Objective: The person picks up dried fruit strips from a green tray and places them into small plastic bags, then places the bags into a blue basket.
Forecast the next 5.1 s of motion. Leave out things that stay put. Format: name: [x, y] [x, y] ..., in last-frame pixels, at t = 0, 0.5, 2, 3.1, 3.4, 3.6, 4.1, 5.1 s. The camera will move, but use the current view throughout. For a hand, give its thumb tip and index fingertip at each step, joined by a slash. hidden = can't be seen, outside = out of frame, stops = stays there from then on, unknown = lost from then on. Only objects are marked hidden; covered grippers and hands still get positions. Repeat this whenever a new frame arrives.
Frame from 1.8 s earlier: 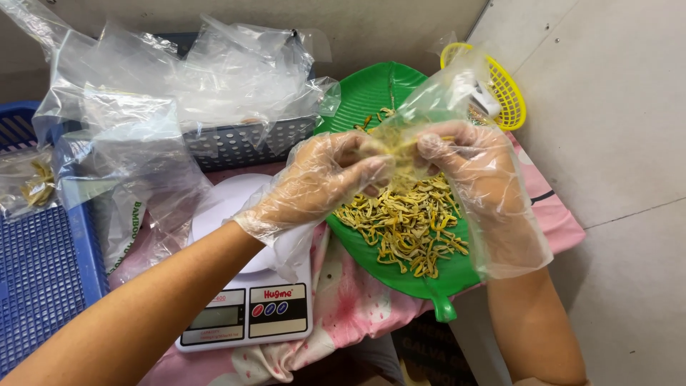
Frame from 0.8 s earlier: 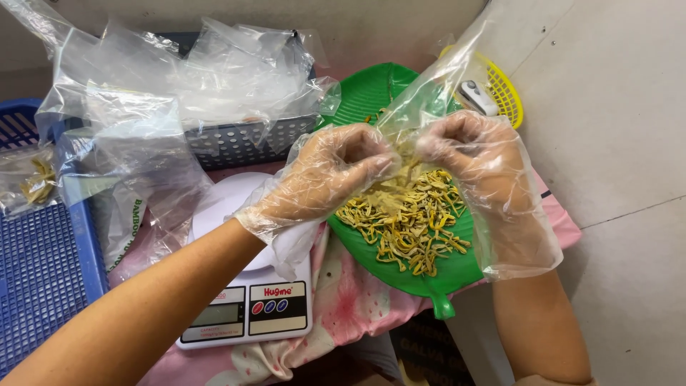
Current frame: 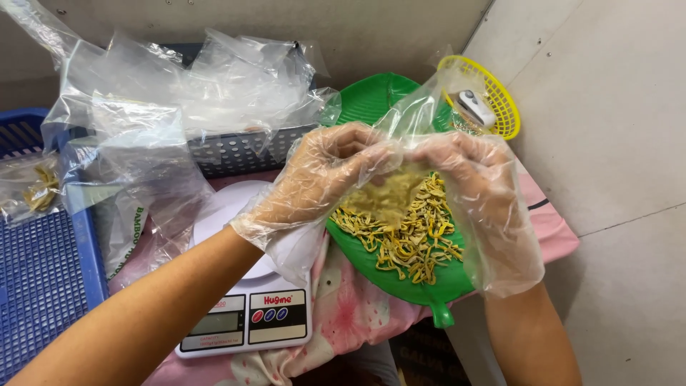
small clear plastic bag with dried fruit strips: [397, 161] [393, 159] [384, 149] [401, 167] [407, 156] [392, 140] [384, 121] [385, 180]
left hand: [390, 149]/[391, 145] [382, 190]/[383, 158] [372, 72]/[363, 81] [382, 66]/[368, 75] [358, 69]/[349, 69] [338, 39]/[333, 27] [392, 168]/[388, 172] [372, 164]/[373, 172]
right hand: [421, 149]/[409, 157] [408, 144]/[409, 150] [390, 184]/[392, 171] [430, 191]/[404, 210] [446, 190]/[417, 196] [425, 193]/[393, 191] [404, 176]/[381, 167] [406, 131]/[414, 106]

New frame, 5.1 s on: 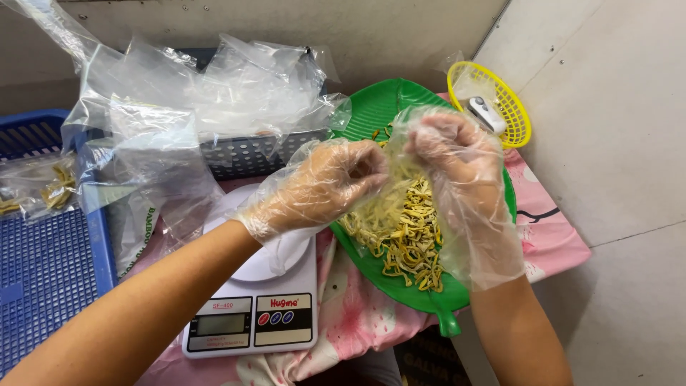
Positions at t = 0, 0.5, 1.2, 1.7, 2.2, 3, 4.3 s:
small clear plastic bag with dried fruit strips: [392, 188] [391, 196] [419, 162] [404, 169] [400, 167] [390, 166] [407, 176]
left hand: [379, 172]/[380, 180] [391, 181]/[380, 186] [382, 180]/[376, 182] [361, 167]/[350, 167] [345, 169]/[333, 166] [333, 157]/[321, 158] [399, 170]/[404, 130]
right hand: [415, 140]/[422, 115] [420, 170]/[413, 154] [486, 74]/[499, 95] [512, 116]/[494, 125] [483, 142]/[472, 125] [495, 160]/[445, 157] [456, 146]/[462, 153]

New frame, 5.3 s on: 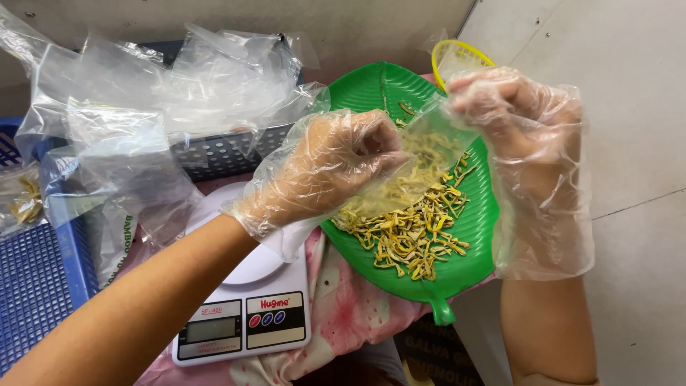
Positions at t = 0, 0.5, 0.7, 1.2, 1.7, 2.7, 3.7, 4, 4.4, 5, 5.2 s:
small clear plastic bag with dried fruit strips: [418, 161] [409, 179] [406, 168] [396, 173] [398, 152] [403, 154] [392, 152] [390, 191] [397, 212] [404, 201] [412, 202]
left hand: [408, 157]/[389, 161] [402, 167]/[388, 164] [383, 163]/[377, 166] [377, 145]/[372, 160] [361, 155]/[362, 173] [381, 148]/[376, 144] [381, 102]/[364, 116] [358, 146]/[349, 156] [355, 199]/[356, 216] [350, 243]/[328, 262] [361, 206]/[329, 223]
right hand: [470, 91]/[460, 111] [420, 131]/[418, 129] [449, 102]/[444, 110] [423, 144]/[444, 120] [498, 111]/[467, 116] [486, 107]/[488, 134] [392, 231]/[355, 225] [436, 249]/[374, 236] [470, 219]/[413, 187] [467, 173]/[428, 156] [473, 169]/[429, 151]

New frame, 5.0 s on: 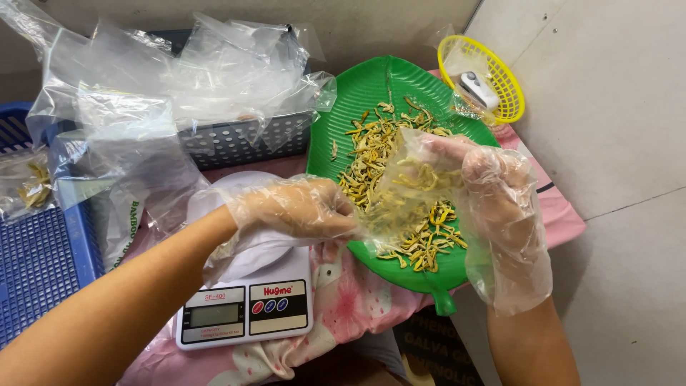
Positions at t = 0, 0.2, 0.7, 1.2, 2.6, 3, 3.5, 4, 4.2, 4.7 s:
small clear plastic bag with dried fruit strips: [407, 188] [415, 188] [413, 176] [400, 201] [399, 194] [398, 196] [392, 191] [397, 180] stops
left hand: [353, 230]/[331, 248] [364, 194]/[332, 210] [407, 193]/[411, 165] [396, 180]/[363, 185] [390, 153]/[345, 124] [390, 146]/[374, 150] [384, 132]/[372, 143] [397, 147]/[383, 142] [388, 140]/[376, 162] [385, 142]/[385, 158]
right hand: [471, 159]/[433, 143] [477, 154]/[434, 138] [464, 153]/[417, 141] [423, 182]/[415, 154] [438, 149]/[429, 149] [441, 150]/[432, 149] [431, 157]/[430, 151] [437, 152]/[448, 153] [453, 145]/[462, 163] [466, 134]/[446, 161]

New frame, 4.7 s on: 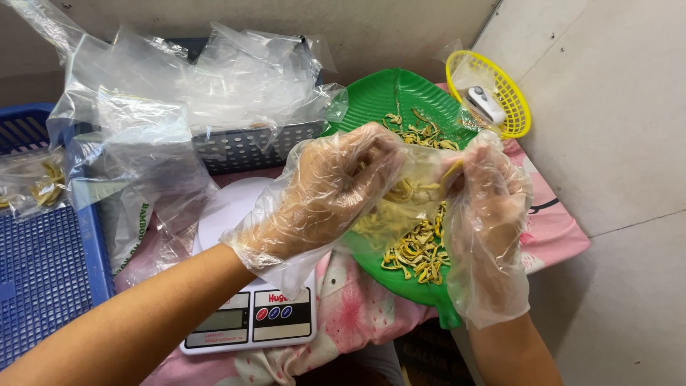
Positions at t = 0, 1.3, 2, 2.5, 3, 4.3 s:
small clear plastic bag with dried fruit strips: [407, 193] [413, 179] [443, 163] [393, 202] [414, 166] [398, 169]
left hand: [397, 156]/[396, 172] [398, 175]/[381, 174] [398, 188]/[414, 215] [404, 176]/[394, 196] [362, 185]/[426, 160] [401, 227]/[417, 207]
right hand: [476, 150]/[455, 176] [413, 185]/[413, 164] [457, 162]/[464, 158] [421, 203]/[398, 214] [425, 200]/[436, 204] [427, 192]/[436, 165]

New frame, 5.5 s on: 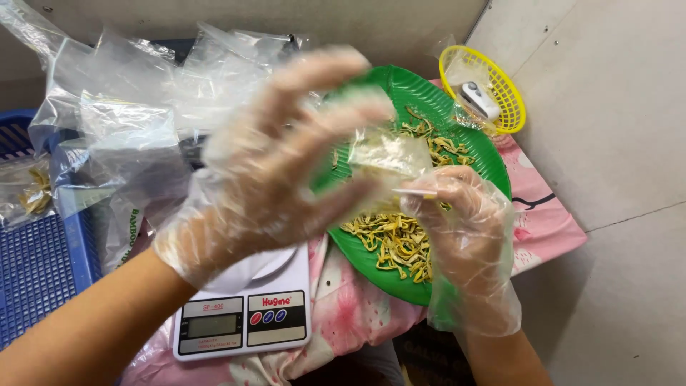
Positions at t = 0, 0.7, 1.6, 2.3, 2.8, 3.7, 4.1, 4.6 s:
small clear plastic bag with dried fruit strips: [391, 166] [399, 192] [370, 191] [47, 245] outside outside outside outside
left hand: [385, 183]/[377, 94] [389, 181]/[393, 181] [362, 194]/[336, 214] [22, 235]/[39, 238] outside [28, 307]/[6, 280] [35, 297]/[17, 253] [17, 252]/[0, 240]
right hand: [408, 198]/[413, 193] [420, 190]/[414, 180] [405, 158]/[404, 186] [150, 212]/[151, 187] outside [21, 189]/[1, 190] outside outside

